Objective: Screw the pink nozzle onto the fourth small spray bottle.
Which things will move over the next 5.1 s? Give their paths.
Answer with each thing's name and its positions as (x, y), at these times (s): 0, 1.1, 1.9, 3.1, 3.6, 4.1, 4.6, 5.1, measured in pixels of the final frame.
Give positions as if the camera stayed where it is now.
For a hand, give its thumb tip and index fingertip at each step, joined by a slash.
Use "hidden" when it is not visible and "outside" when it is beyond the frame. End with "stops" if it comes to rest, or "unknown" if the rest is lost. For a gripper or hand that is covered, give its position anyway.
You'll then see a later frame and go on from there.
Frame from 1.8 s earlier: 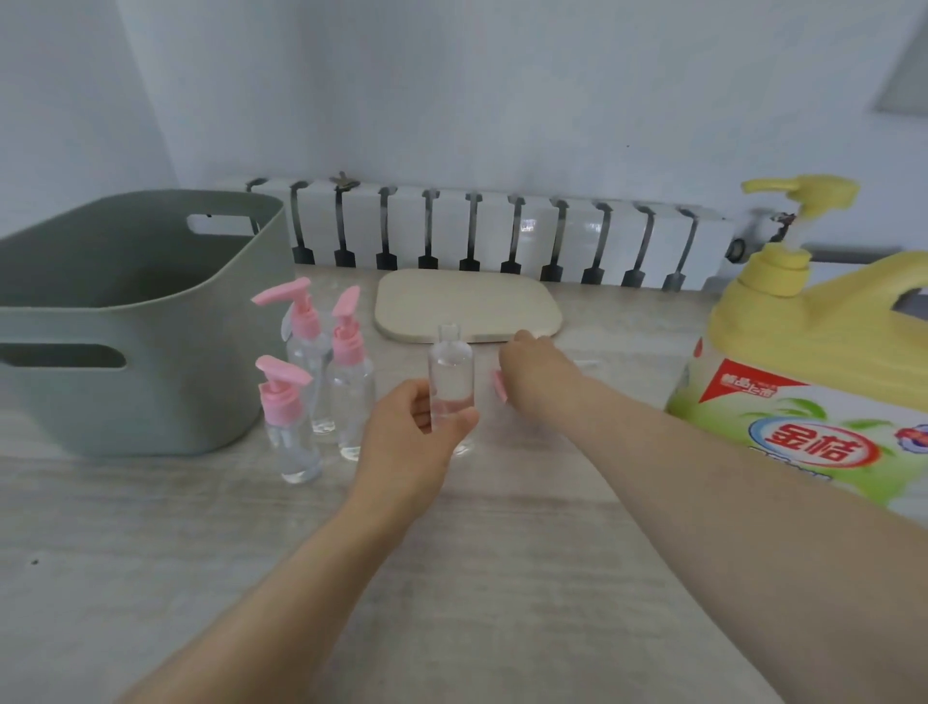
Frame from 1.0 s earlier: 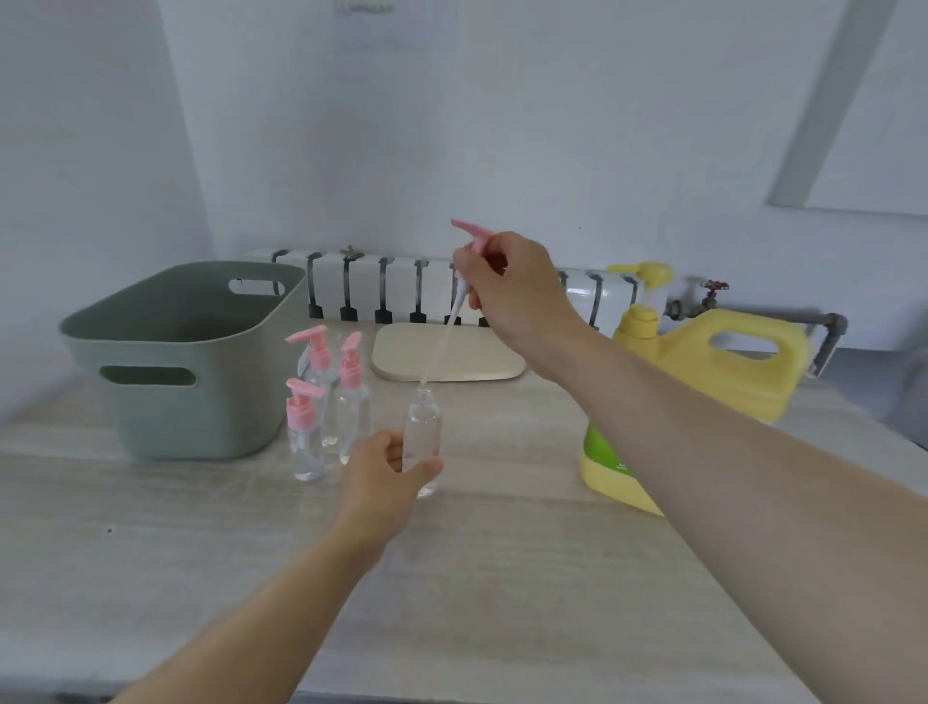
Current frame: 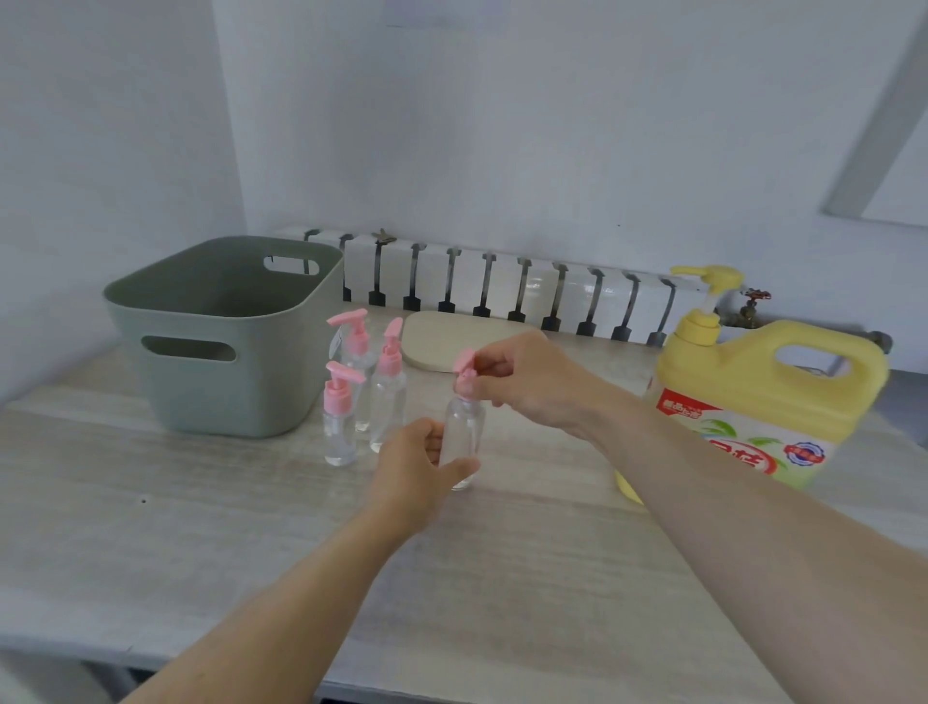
pink pump nozzle: (467, 377) (469, 376) (479, 377) (478, 374) (479, 376) (480, 379) (457, 363) (396, 241)
clear plastic bottle: (463, 438) (461, 440) (466, 438) (468, 439) (468, 439) (469, 441) (449, 442) (382, 359)
left hand: (477, 458)/(458, 442) (475, 458)/(458, 440) (479, 460)/(460, 441) (484, 462)/(464, 443) (483, 463)/(463, 446) (485, 464)/(463, 449) (403, 389)/(395, 382) (256, 321)/(253, 309)
right hand: (457, 382)/(449, 381) (453, 410)/(466, 395) (454, 401)/(463, 389) (454, 398)/(456, 383) (456, 388)/(462, 398) (456, 394)/(466, 400) (430, 378)/(449, 400) (371, 260)/(403, 301)

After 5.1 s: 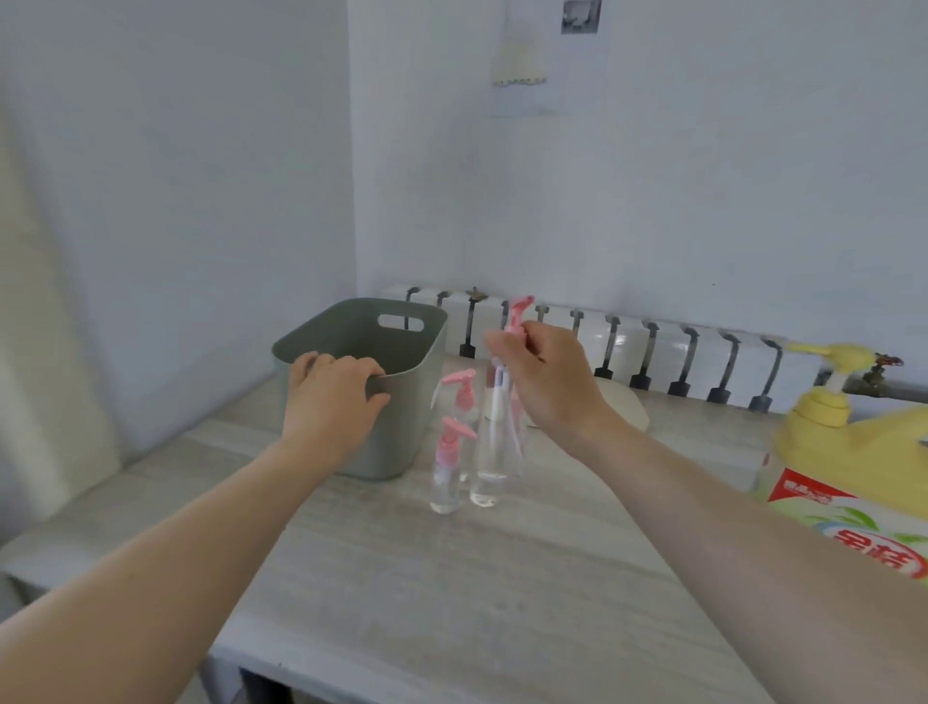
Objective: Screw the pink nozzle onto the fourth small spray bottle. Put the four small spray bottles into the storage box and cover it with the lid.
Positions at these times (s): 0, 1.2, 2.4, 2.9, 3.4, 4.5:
pink pump nozzle: (516, 318) (571, 347) (361, 307) (351, 321) hidden (339, 334)
clear plastic bottle: (499, 421) (548, 454) (361, 351) (354, 355) hidden (344, 354)
short clear bottle with pink pump: (447, 470) (451, 477) (337, 377) (342, 393) (350, 385) (350, 385)
left hand: (385, 378)/(381, 367) (467, 477)/(453, 468) (344, 383)/(344, 366) (348, 386)/(351, 373) (367, 313)/(372, 290) (463, 346)/(468, 358)
right hand: (493, 333)/(520, 370) (541, 354)/(562, 401) (368, 323)/(359, 319) (351, 329)/(352, 330) (400, 268)/(398, 258) (508, 396)/(524, 417)

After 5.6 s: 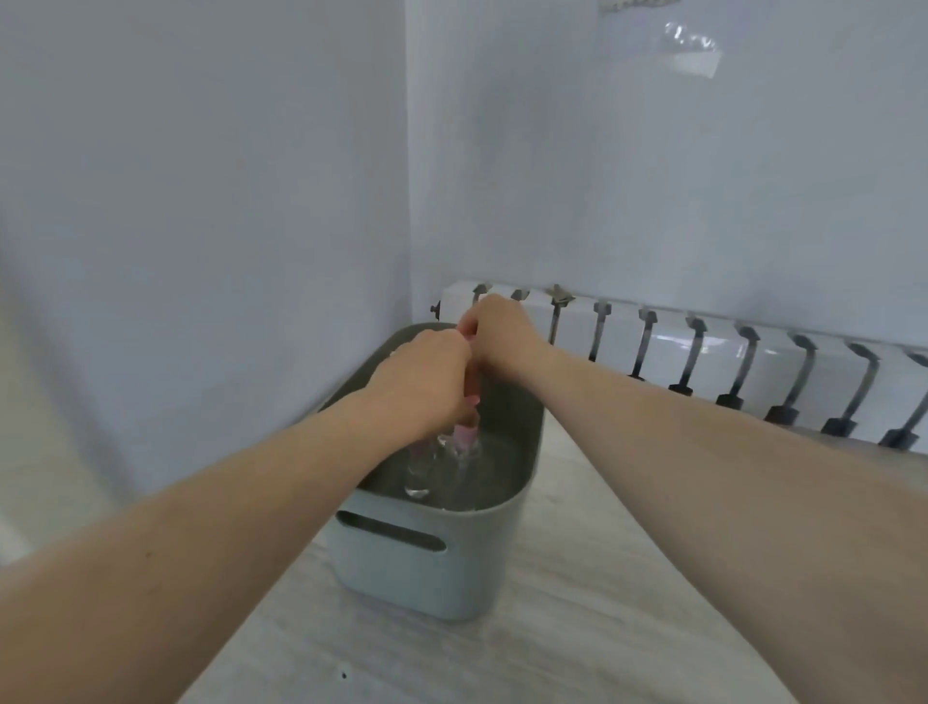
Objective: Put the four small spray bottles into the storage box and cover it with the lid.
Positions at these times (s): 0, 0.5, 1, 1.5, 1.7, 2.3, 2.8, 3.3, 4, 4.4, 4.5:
clear bottle with pink pump: (473, 385) (454, 393) (454, 393) (454, 393) (454, 393) (454, 393) hidden hidden hidden hidden hidden
cream plastic lid: (671, 442) (671, 442) (671, 442) (686, 446) (663, 436) (727, 344) (590, 287) (457, 342) (435, 396) stops
left hand: (476, 406)/(475, 401) (473, 388)/(462, 360) (652, 414)/(626, 376) (593, 447)/(586, 451) (614, 442)/(590, 436) (631, 344)/(584, 343) (532, 292)/(513, 296) (349, 350)/(312, 352) (342, 424)/(317, 438) (333, 420)/(331, 425) (318, 428)/(318, 430)
right hand: (462, 338)/(462, 358) (471, 341)/(472, 323) (725, 429)/(725, 411) (756, 455)/(807, 485) (740, 462)/(769, 474) (825, 405)/(847, 406) (719, 299)/(716, 307) (544, 367)/(547, 342) (519, 419)/(527, 416) (518, 405)/(548, 378) (521, 395)/(547, 361)

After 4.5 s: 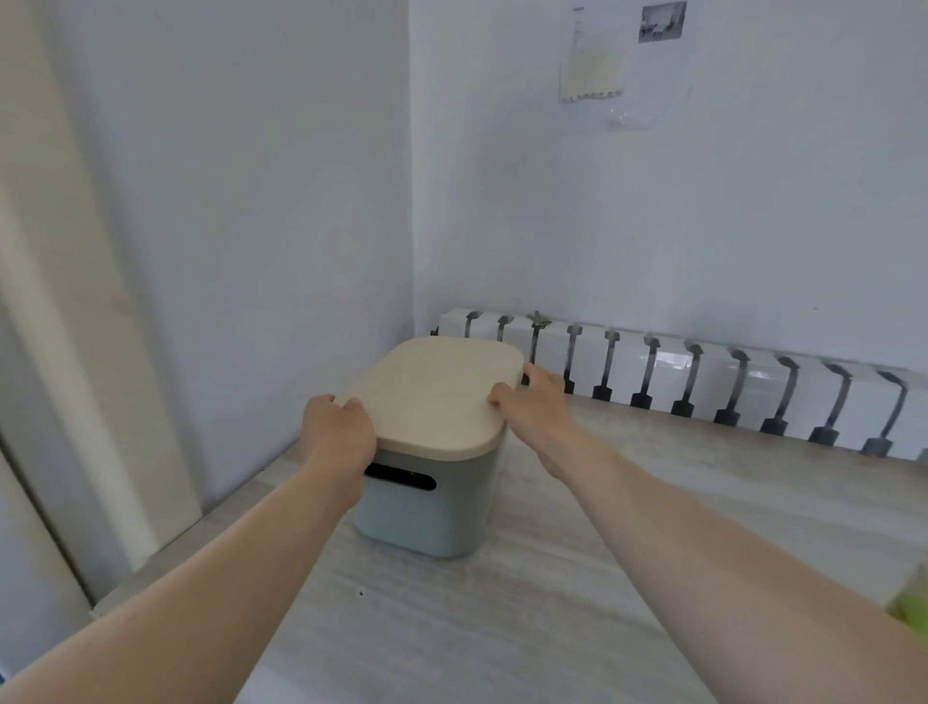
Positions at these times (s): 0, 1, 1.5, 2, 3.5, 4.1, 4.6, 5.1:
gray-green storage box: (431, 482) (431, 482) (445, 461) (467, 459) (476, 444) stops
cream plastic lid: (435, 392) (443, 386) (448, 383) (446, 380) (475, 374) stops
left hand: (346, 407)/(344, 413) (415, 379)/(354, 374) (413, 366)/(378, 365) (430, 394)/(365, 423) (425, 360)/(374, 359) (434, 363)/(378, 349) (431, 364)/(375, 348) (433, 355)/(380, 342)
right hand: (494, 385)/(516, 363) (484, 361)/(514, 347) (514, 354)/(522, 350) (528, 352)/(523, 349) (563, 375)/(556, 383) (531, 312)/(552, 293) (567, 307)/(551, 332) (568, 359)/(559, 375)

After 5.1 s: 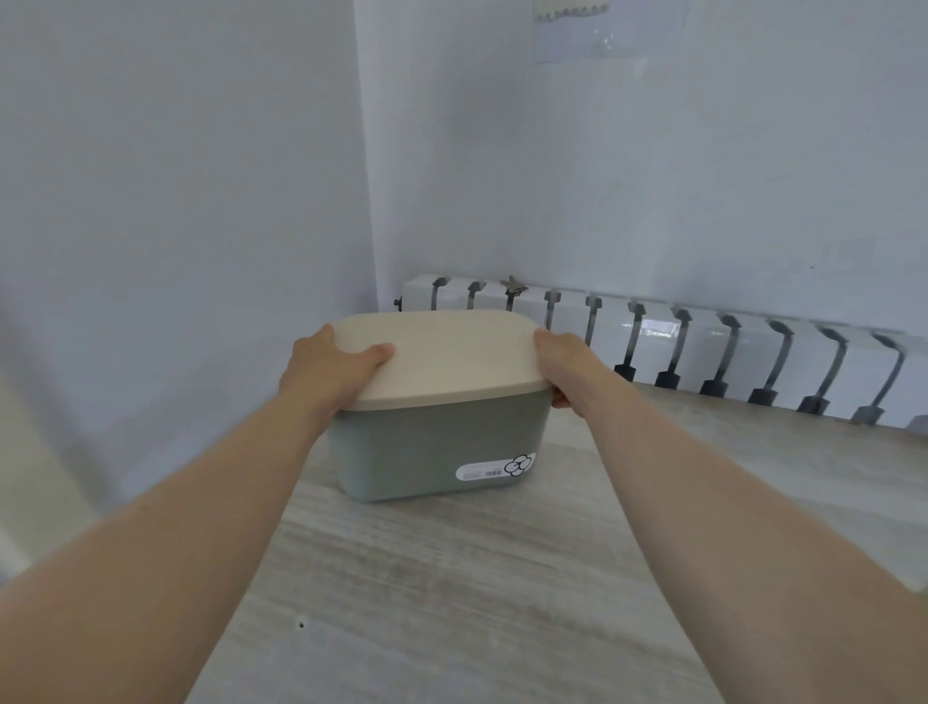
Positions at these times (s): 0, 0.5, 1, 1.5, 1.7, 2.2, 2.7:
gray-green storage box: (439, 433) (445, 434) (451, 377) (452, 359) stops
cream plastic lid: (438, 356) (441, 357) (450, 311) (452, 300) stops
yellow detergent jug: outside outside outside outside outside outside (790, 514)
left hand: (386, 334)/(324, 319) (345, 336)/(297, 351) (393, 297)/(374, 328) (386, 302)/(371, 338) (457, 315)/(433, 353) (759, 440)/(723, 473) (718, 455)/(704, 475)
right hand: (546, 334)/(536, 352) (540, 342)/(538, 357) (537, 312)/(540, 325) (548, 329)/(538, 357) (574, 350)/(568, 375) outside outside

